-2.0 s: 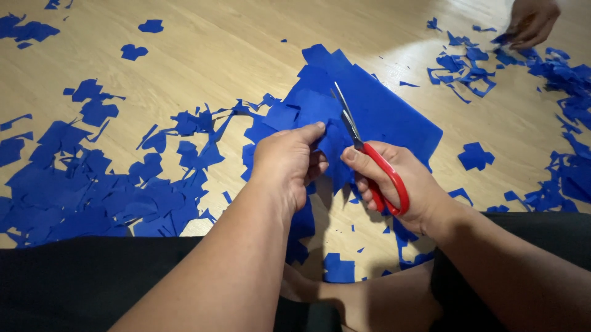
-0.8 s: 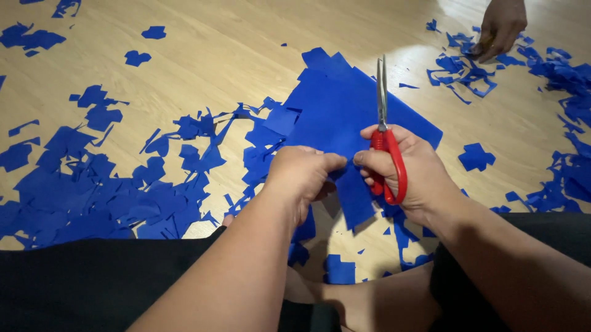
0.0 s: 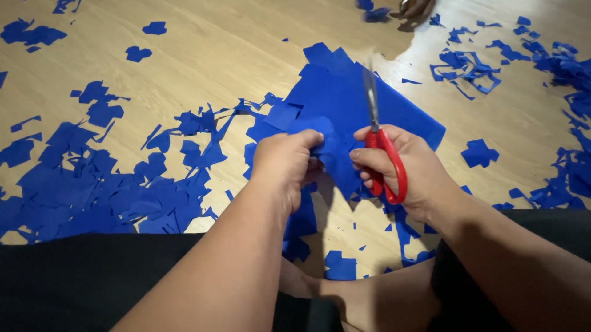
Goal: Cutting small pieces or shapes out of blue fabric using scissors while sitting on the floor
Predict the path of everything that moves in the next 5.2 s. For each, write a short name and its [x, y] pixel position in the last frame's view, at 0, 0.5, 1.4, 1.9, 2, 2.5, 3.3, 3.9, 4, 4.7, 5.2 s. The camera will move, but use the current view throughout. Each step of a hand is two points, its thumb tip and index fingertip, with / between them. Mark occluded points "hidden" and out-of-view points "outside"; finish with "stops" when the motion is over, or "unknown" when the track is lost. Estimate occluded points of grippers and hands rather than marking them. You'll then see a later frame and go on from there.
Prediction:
red-handled scissors: [377, 135] [360, 146] [348, 155] [348, 156] [349, 156] [364, 141] [376, 136] [366, 141] [366, 141] [368, 141] [378, 135]
small blue fabric cutout: [319, 135] [297, 117] [303, 112] [302, 112] [303, 112] [299, 109] [343, 149] [314, 128] [323, 142] [341, 160] [341, 160]
blue fabric strip: [342, 168] [326, 150] [322, 145] [322, 147] [322, 145] [322, 149] [349, 181] [333, 155] [337, 160] [334, 193] [341, 184]
left hand: [325, 135]/[304, 138] [310, 121]/[292, 128] [313, 114]/[298, 120] [315, 115]/[299, 121] [315, 116]/[300, 122] [299, 110]/[303, 118] [341, 158]/[331, 160] [323, 143]/[307, 121] [321, 147]/[321, 133] [320, 151]/[323, 146] [325, 157]/[321, 142]
right hand: [349, 154]/[355, 139] [338, 161]/[341, 156] [327, 160]/[337, 178] [328, 163]/[336, 178] [328, 162]/[336, 177] [342, 144]/[345, 153] [347, 153]/[359, 131] [349, 170]/[353, 142] [350, 170]/[354, 142] [350, 169]/[355, 141] [350, 160]/[360, 140]

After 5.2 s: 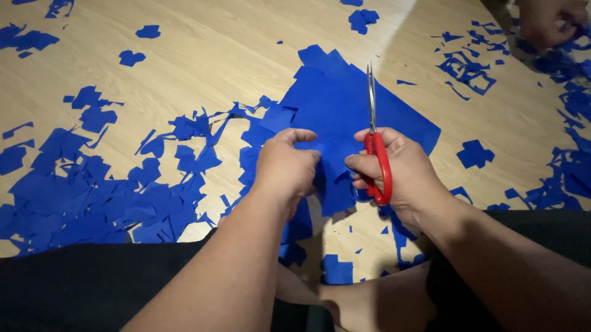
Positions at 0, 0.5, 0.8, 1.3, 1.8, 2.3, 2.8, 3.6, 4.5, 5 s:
red-handled scissors: [373, 136] [374, 136] [379, 131] [387, 123] [378, 128] [373, 131] [385, 124] [393, 121] [386, 123] [400, 117]
small blue fabric cutout: [336, 161] [336, 156] [323, 130] [340, 140] [336, 159] [340, 161] [345, 151] [343, 148] [337, 133] [355, 137]
blue fabric strip: [336, 186] [342, 176] [334, 159] [343, 170] [327, 170] [336, 188] [342, 179] [350, 180] [344, 168] [341, 165]
left hand: [320, 159]/[316, 143] [326, 147]/[311, 131] [311, 130]/[293, 118] [326, 130]/[319, 123] [311, 139]/[308, 127] [339, 155]/[333, 133] [335, 139]/[323, 118] [347, 151]/[344, 155] [340, 137]/[329, 138] [327, 131]/[324, 137]
right hand: [345, 162]/[355, 141] [344, 159]/[354, 138] [345, 150]/[360, 131] [351, 145]/[367, 123] [347, 158]/[359, 127] [351, 158]/[360, 129] [350, 146]/[363, 126] [352, 139]/[370, 120] [346, 137]/[362, 121] [357, 135]/[377, 118]

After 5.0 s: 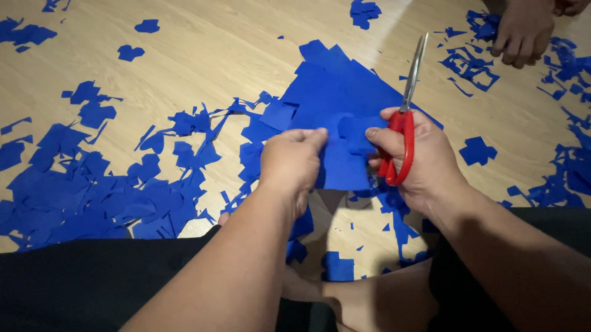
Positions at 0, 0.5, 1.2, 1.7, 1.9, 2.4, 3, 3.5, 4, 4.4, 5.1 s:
red-handled scissors: [404, 113] [402, 113] [394, 114] [393, 113] [400, 112] [398, 114] [392, 117] [381, 126] [372, 132] [365, 152] [359, 155]
small blue fabric cutout: [358, 134] [360, 135] [356, 147] [354, 150] [357, 149] [354, 149] [356, 155] [345, 148] [337, 149] [314, 130] [314, 128]
blue fabric strip: [344, 161] [351, 193] stops
left hand: [330, 128]/[327, 134] [350, 123]/[336, 122] [359, 141]/[349, 142] [351, 139]/[343, 134] [333, 128]/[338, 129] [344, 136]/[348, 139] [349, 144]/[346, 147] [344, 144]/[344, 147] [326, 142]/[332, 141] [315, 123]/[309, 121] [315, 122]/[310, 120]
right hand: [361, 132]/[380, 115] [358, 133]/[378, 115] [359, 144]/[370, 114] [356, 133]/[368, 116] [358, 135]/[374, 114] [356, 138]/[372, 116] [355, 141]/[369, 118] [347, 151]/[361, 131] [343, 151]/[353, 138] [345, 172]/[343, 170] [341, 176]/[340, 175]

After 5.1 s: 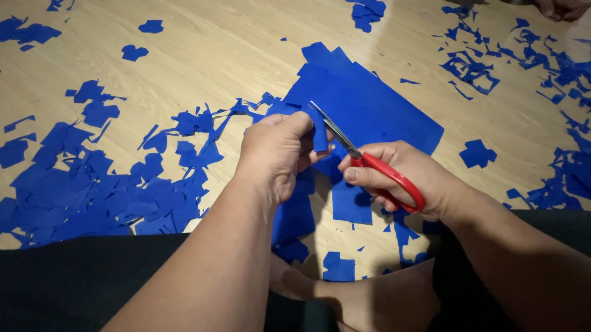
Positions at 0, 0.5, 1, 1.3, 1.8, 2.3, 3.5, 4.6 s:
red-handled scissors: [361, 157] [361, 158] [390, 122] [393, 120] [386, 121] [400, 118] [378, 130] [347, 168]
small blue fabric cutout: [317, 129] [316, 128] [345, 140] [355, 140] [346, 137] [355, 141] [344, 140] [306, 103]
left hand: [318, 124]/[313, 122] [316, 124]/[311, 123] [345, 130]/[334, 129] [334, 125]/[338, 132] [359, 147]/[340, 136] [347, 147]/[342, 147] [335, 145]/[330, 150] [303, 112]/[295, 112]
right hand: [342, 178]/[342, 176] [341, 178]/[343, 177] [354, 142]/[364, 118] [357, 143]/[366, 121] [352, 137]/[358, 123] [361, 138]/[373, 120] [347, 146]/[357, 136] [325, 178]/[330, 186]

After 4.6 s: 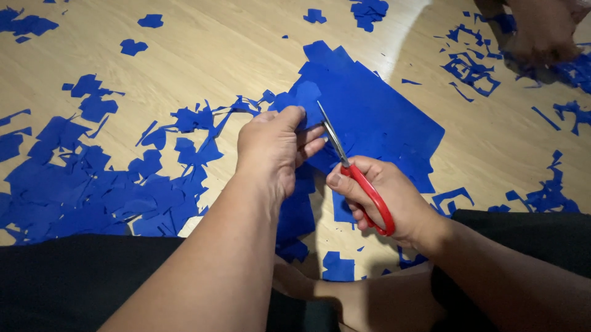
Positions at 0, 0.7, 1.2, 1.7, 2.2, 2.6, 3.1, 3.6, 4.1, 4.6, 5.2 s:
red-handled scissors: [348, 168] [347, 167] [347, 166] [347, 166] [346, 167] [348, 167] [379, 138] [414, 139] [396, 144] [396, 140] [384, 131]
small blue fabric cutout: [307, 101] [306, 100] [309, 102] [305, 105] [304, 109] [307, 114] [340, 160] hidden hidden hidden hidden
blue fabric strip: [347, 197] [347, 197] [347, 197] [347, 197] [347, 197] [347, 197] [347, 197] [347, 197] [347, 197] [347, 197] [344, 153]
left hand: [305, 110]/[297, 111] [305, 107]/[295, 110] [308, 109]/[300, 113] [289, 88]/[284, 99] [307, 107]/[282, 98] [317, 118]/[302, 107] [331, 155]/[322, 142] [319, 176]/[314, 175] [329, 186]/[325, 182] [342, 234]/[339, 226] [345, 179]/[320, 171]
right hand: [326, 178]/[331, 186] [323, 178]/[331, 186] [324, 178]/[332, 185] [324, 181]/[332, 185] [323, 183]/[331, 186] [325, 181]/[332, 185] [347, 152]/[356, 140] [381, 165]/[384, 154] [380, 169]/[395, 147] [378, 165]/[388, 135] [352, 155]/[364, 137]

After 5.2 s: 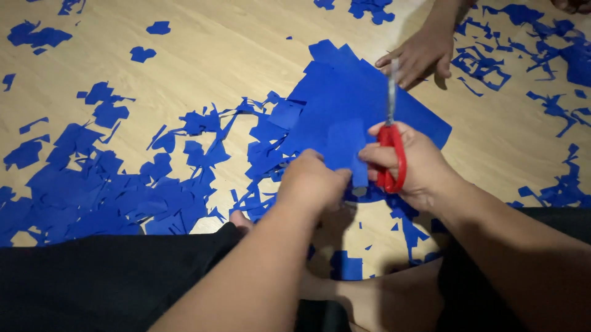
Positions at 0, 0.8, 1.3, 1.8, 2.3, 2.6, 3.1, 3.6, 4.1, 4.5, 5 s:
red-handled scissors: [390, 129] [406, 129] [318, 190] [378, 135] [392, 128] [352, 157] [323, 211] [356, 184] [370, 158] [318, 192] [339, 160]
blue fabric strip: [347, 152] [288, 112] [197, 99] [226, 102] [226, 101] [215, 113] [232, 98] [203, 98] [204, 102] [201, 112] [227, 119]
left hand: [351, 178]/[326, 171] [277, 132]/[275, 126] [215, 130]/[208, 122] [228, 127]/[218, 116] [223, 130]/[211, 119] [219, 136]/[208, 125] [230, 124]/[228, 117] [213, 123]/[210, 113] [212, 125]/[209, 116] [207, 141]/[200, 131] [215, 139]/[216, 134]
right hand: [358, 154]/[369, 135] [390, 154]/[399, 129] [322, 209]/[312, 178] [350, 157]/[361, 140] [368, 148]/[382, 132] [359, 173]/[358, 156] [343, 223]/[328, 200] [368, 208]/[349, 183] [376, 173]/[369, 153] [328, 204]/[314, 182] [330, 186]/[339, 157]

